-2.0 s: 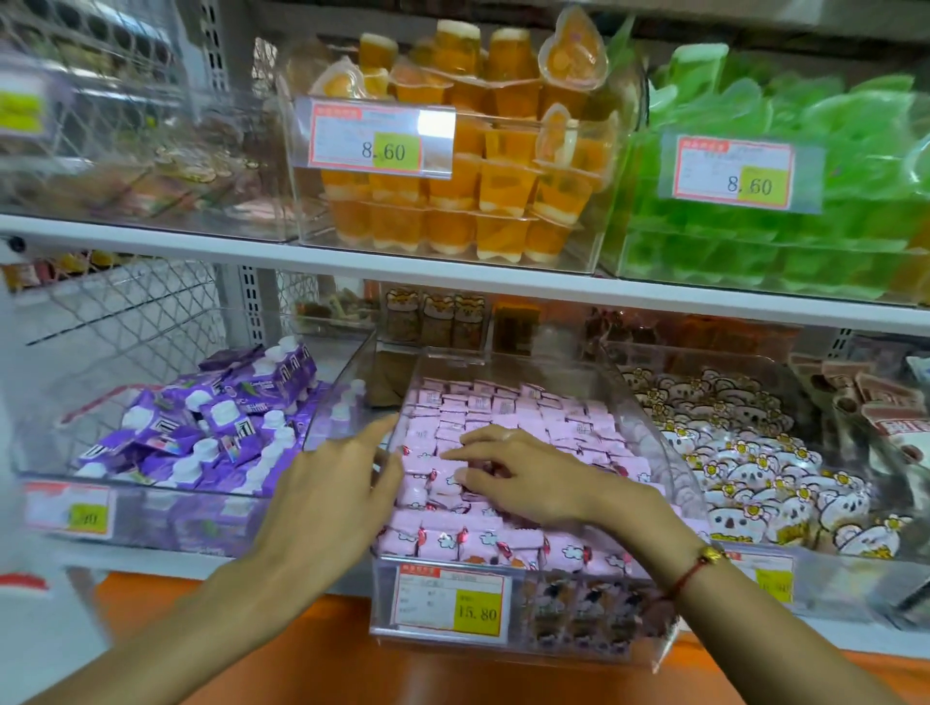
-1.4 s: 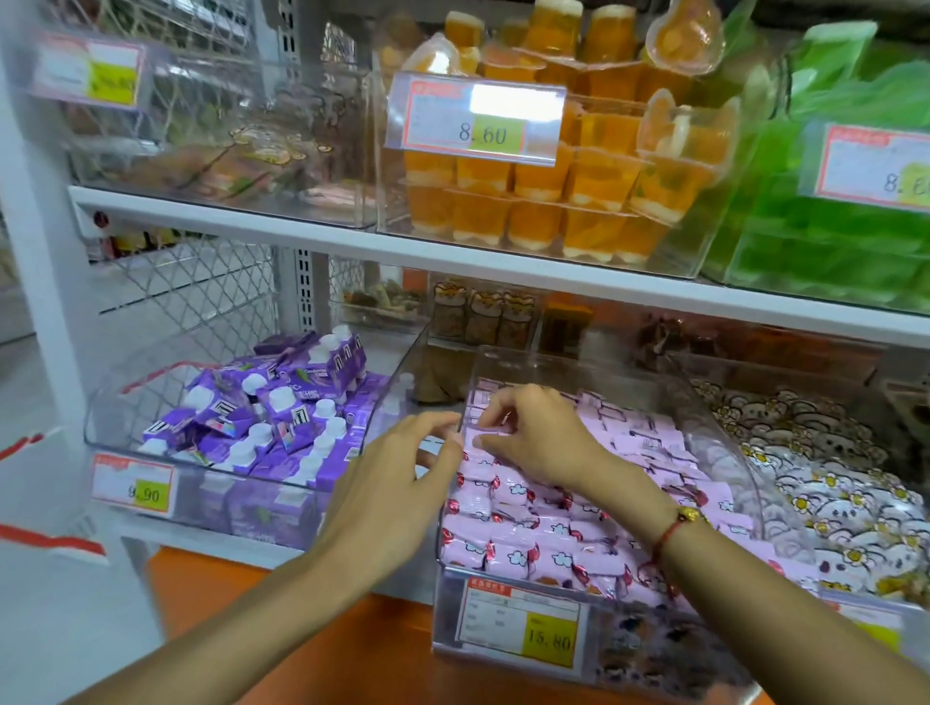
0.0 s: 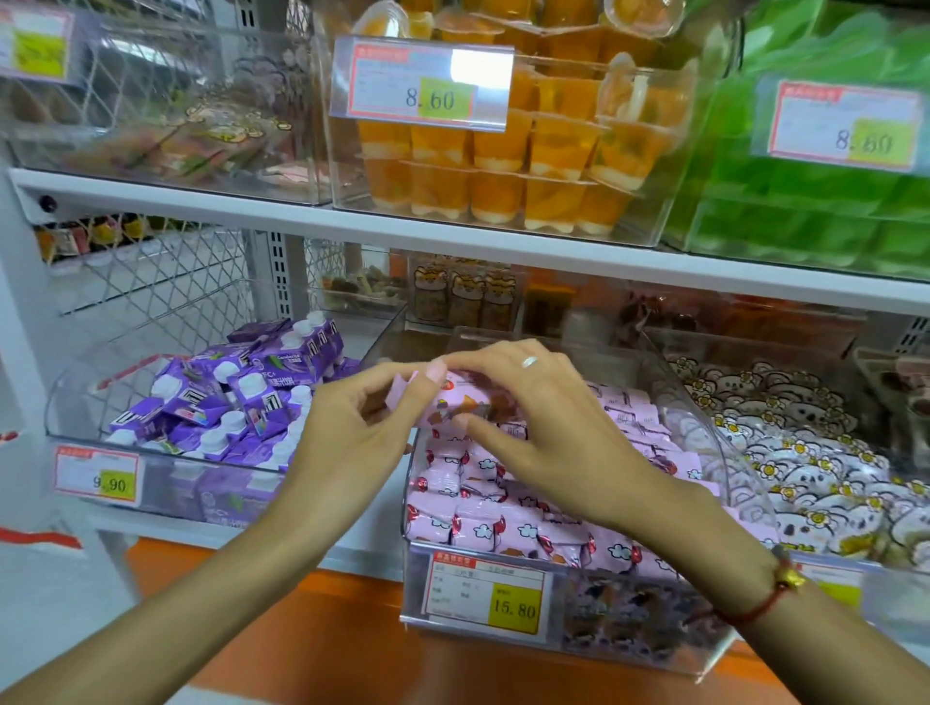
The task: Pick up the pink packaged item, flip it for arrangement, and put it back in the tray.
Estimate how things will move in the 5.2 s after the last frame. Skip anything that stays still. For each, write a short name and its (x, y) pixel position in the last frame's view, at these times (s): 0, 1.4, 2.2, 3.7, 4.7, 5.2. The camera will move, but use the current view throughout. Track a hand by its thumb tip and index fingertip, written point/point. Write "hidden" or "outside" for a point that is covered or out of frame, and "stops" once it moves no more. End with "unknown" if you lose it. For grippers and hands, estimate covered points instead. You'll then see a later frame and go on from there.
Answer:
pink snack packet: hidden hidden (486, 394) (545, 358) (487, 376) (485, 413)
left hand: (441, 371)/(458, 377) (492, 407)/(507, 397) (494, 344)/(487, 354) (513, 381)/(517, 360) (498, 365)/(488, 343) (494, 422)/(503, 395)
right hand: (451, 410)/(435, 355) (505, 451)/(482, 413) (496, 457)/(476, 433) (560, 358)/(581, 328) (510, 442)/(513, 411) (509, 442)/(514, 413)

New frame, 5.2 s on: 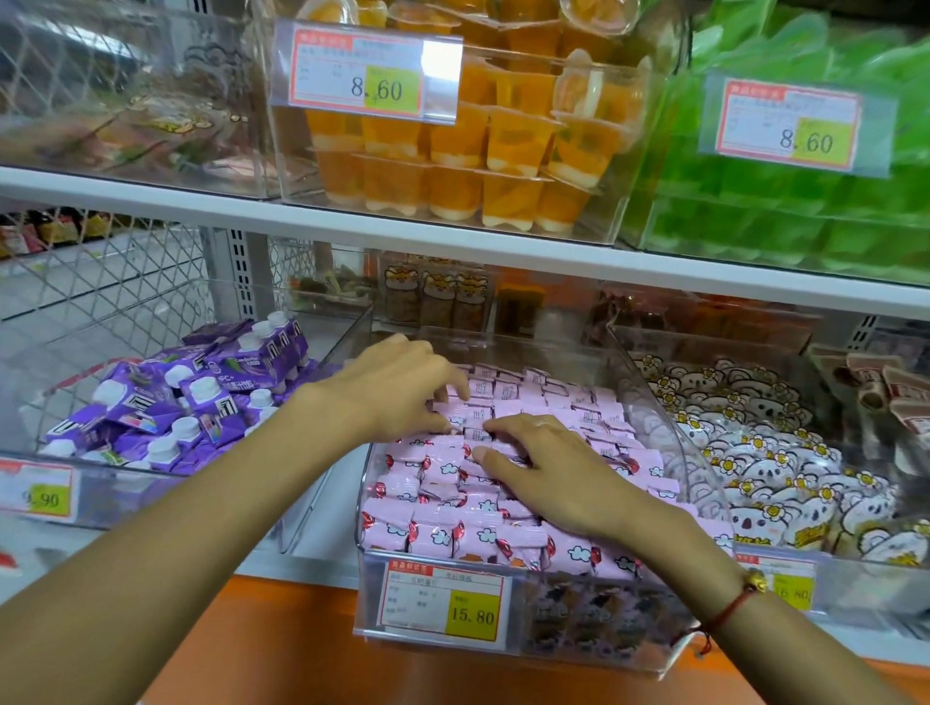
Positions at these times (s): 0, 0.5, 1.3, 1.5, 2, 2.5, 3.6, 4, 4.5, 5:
pink snack packet: hidden hidden (478, 425) (482, 390) (514, 352) (533, 355) (489, 381) (482, 415) hidden hidden
left hand: (458, 423)/(468, 396) (483, 400)/(489, 397) (483, 390)/(481, 405) (480, 322)/(480, 330) (455, 303)/(481, 322) (516, 344)/(521, 324) (496, 353)/(489, 339) (489, 416)/(485, 404) (428, 401)/(465, 412) (511, 418)/(509, 406)
right hand: (472, 443)/(479, 413) (508, 424)/(498, 408) (482, 463)/(476, 437) (483, 462)/(475, 436) (515, 389)/(544, 328) (577, 330)/(557, 339) (493, 441)/(505, 412) (496, 441)/(504, 416) (518, 429)/(505, 419) (515, 422)/(507, 408)

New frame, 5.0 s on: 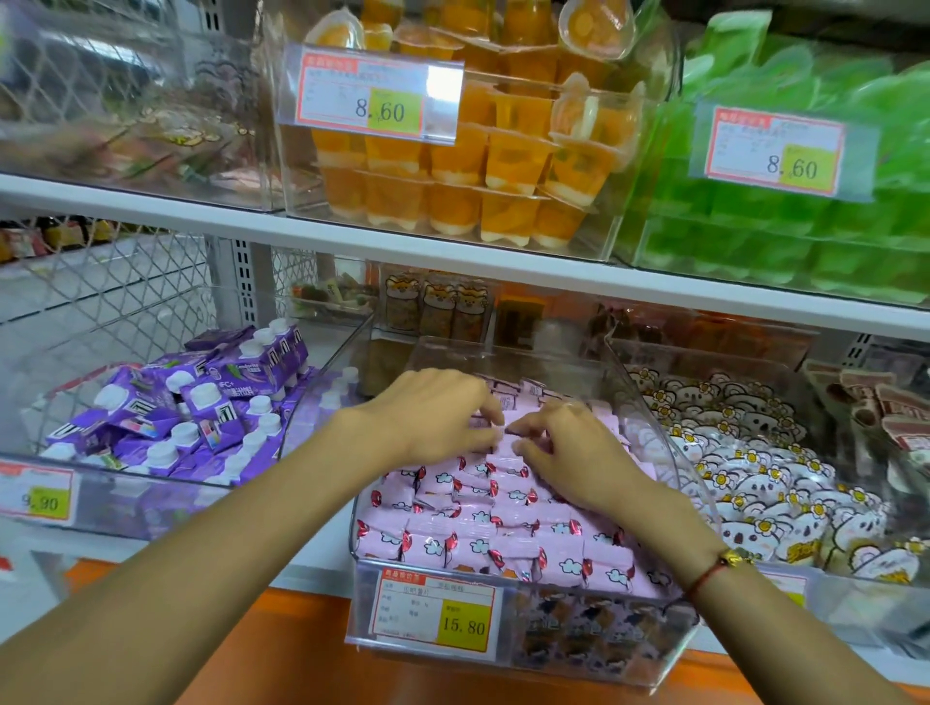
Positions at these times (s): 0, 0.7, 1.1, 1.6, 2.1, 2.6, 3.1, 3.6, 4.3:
pink snack packet: (509, 439) (536, 389) (541, 371) (522, 381) (585, 371) (511, 390) (506, 440) hidden hidden
pink snack packet: hidden hidden hidden hidden hidden hidden hidden (523, 448) (534, 401)
left hand: (506, 429)/(505, 417) (507, 444)/(492, 429) (517, 381)/(533, 348) (518, 311)/(518, 387) (494, 414)/(510, 386) (469, 423)/(490, 421) (496, 426)/(510, 426) (490, 446)/(495, 427) (490, 458)/(512, 458)
right hand: (510, 433)/(503, 419) (580, 342)/(575, 342) (596, 363)/(588, 360) (517, 398)/(518, 372) (575, 372)/(598, 358) (509, 384)/(533, 331) (524, 435)/(510, 431) (520, 444)/(521, 432) (567, 355)/(565, 354)

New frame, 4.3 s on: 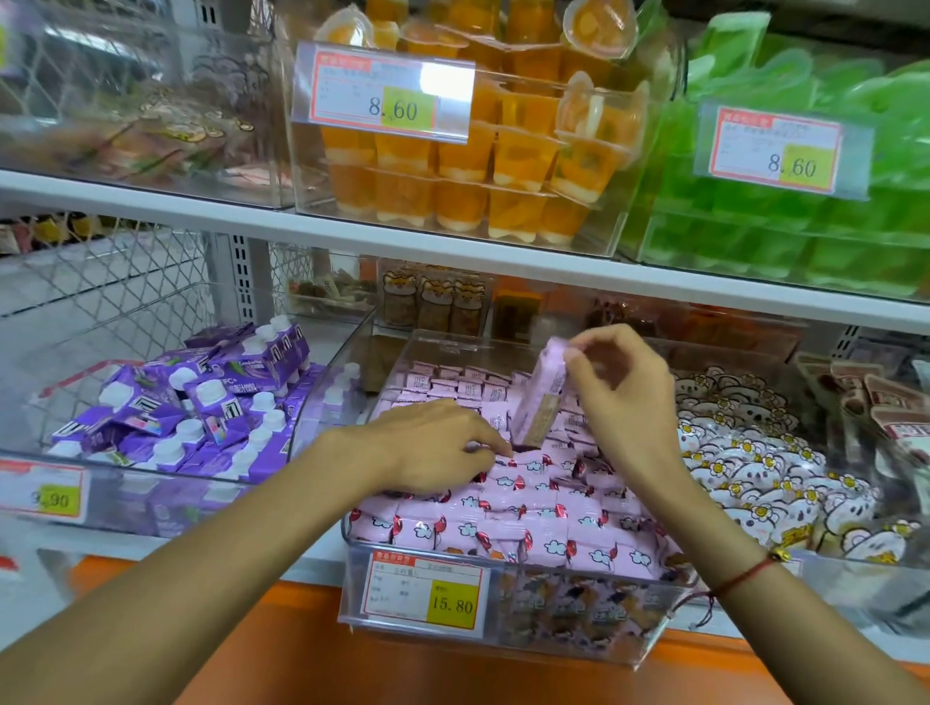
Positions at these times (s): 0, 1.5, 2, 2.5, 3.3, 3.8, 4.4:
pink snack packet: (539, 394) (569, 365) (537, 406) (529, 418) hidden hidden hidden
pink snack packet: hidden hidden hidden hidden (551, 443) (565, 405) (549, 370)
left hand: (496, 450)/(517, 450) (477, 413)/(503, 403) (468, 424)/(502, 414) (488, 416)/(514, 392) (539, 451)/(555, 445) (537, 457)/(557, 453) (528, 369)/(541, 357)
right hand: (572, 348)/(569, 348) (559, 357)/(597, 328) (527, 414)/(531, 376) (550, 421)/(521, 400) (540, 439)/(539, 426) (584, 355)/(577, 357) (617, 352)/(600, 347)

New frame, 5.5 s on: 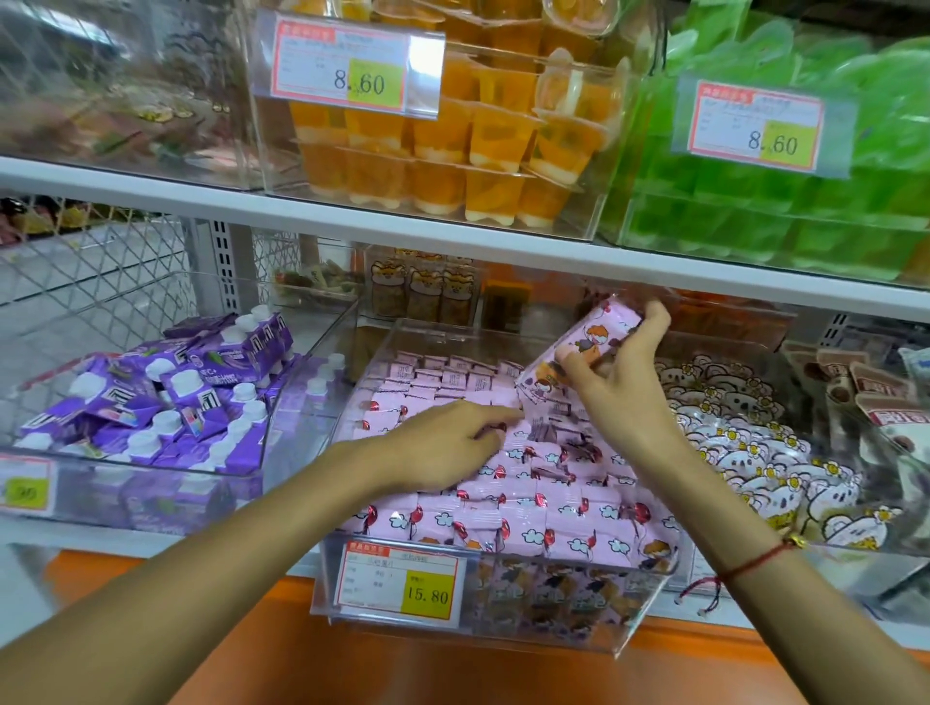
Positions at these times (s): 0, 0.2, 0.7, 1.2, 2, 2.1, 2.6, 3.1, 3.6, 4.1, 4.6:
pink snack packet: (578, 350) (552, 379) (532, 433) hidden hidden hidden hidden hidden hidden hidden hidden
pink snack packet: hidden hidden hidden (564, 417) (597, 371) (606, 365) (537, 358) (537, 370) (599, 370) (574, 413) hidden
left hand: (502, 429)/(525, 409) (499, 429)/(502, 436) (500, 432)/(515, 417) (548, 441)/(563, 425) (533, 449)/(571, 448) (530, 423)/(561, 424) (534, 350)/(534, 367) (509, 308)/(522, 410) (527, 433)/(551, 421) (528, 435)/(546, 421) (563, 435)/(579, 415)
right hand: (565, 346)/(633, 293) (540, 375)/(564, 329) (530, 417)/(516, 411) (568, 399)/(566, 396) (651, 310)/(636, 317) (684, 310)/(663, 319) (632, 320)/(628, 310) (526, 393)/(526, 348) (583, 361)/(647, 319) (558, 413)/(555, 381) (613, 387)/(591, 377)

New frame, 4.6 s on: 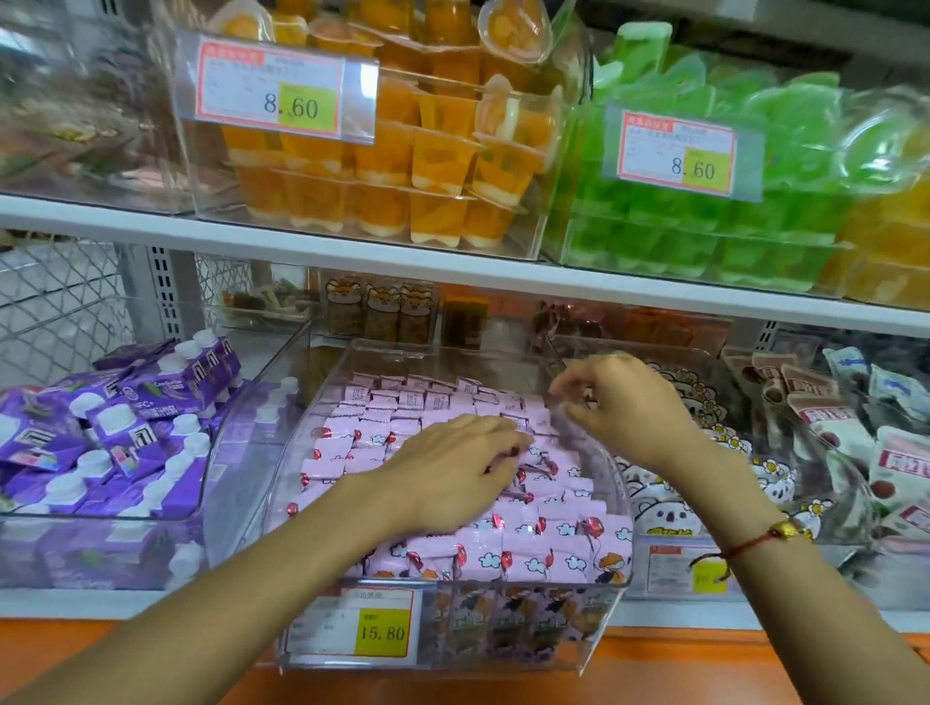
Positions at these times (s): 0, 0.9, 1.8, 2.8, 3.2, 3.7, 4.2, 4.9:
pink snack packet: hidden (552, 434) (508, 370) (567, 398) (555, 444) hidden hidden hidden
left hand: (520, 452)/(535, 429) (540, 475)/(561, 458) (483, 365)/(500, 375) (508, 452)/(526, 436) (505, 455)/(524, 436) (544, 443)/(536, 455) (300, 427)/(294, 474) (330, 426)/(335, 405)
right hand: (566, 400)/(545, 391) (546, 408)/(543, 409) (586, 348)/(585, 333) (550, 404)/(564, 354) (550, 427)/(526, 420) (597, 421)/(584, 414) (413, 453)/(406, 416) (360, 435)/(356, 457)

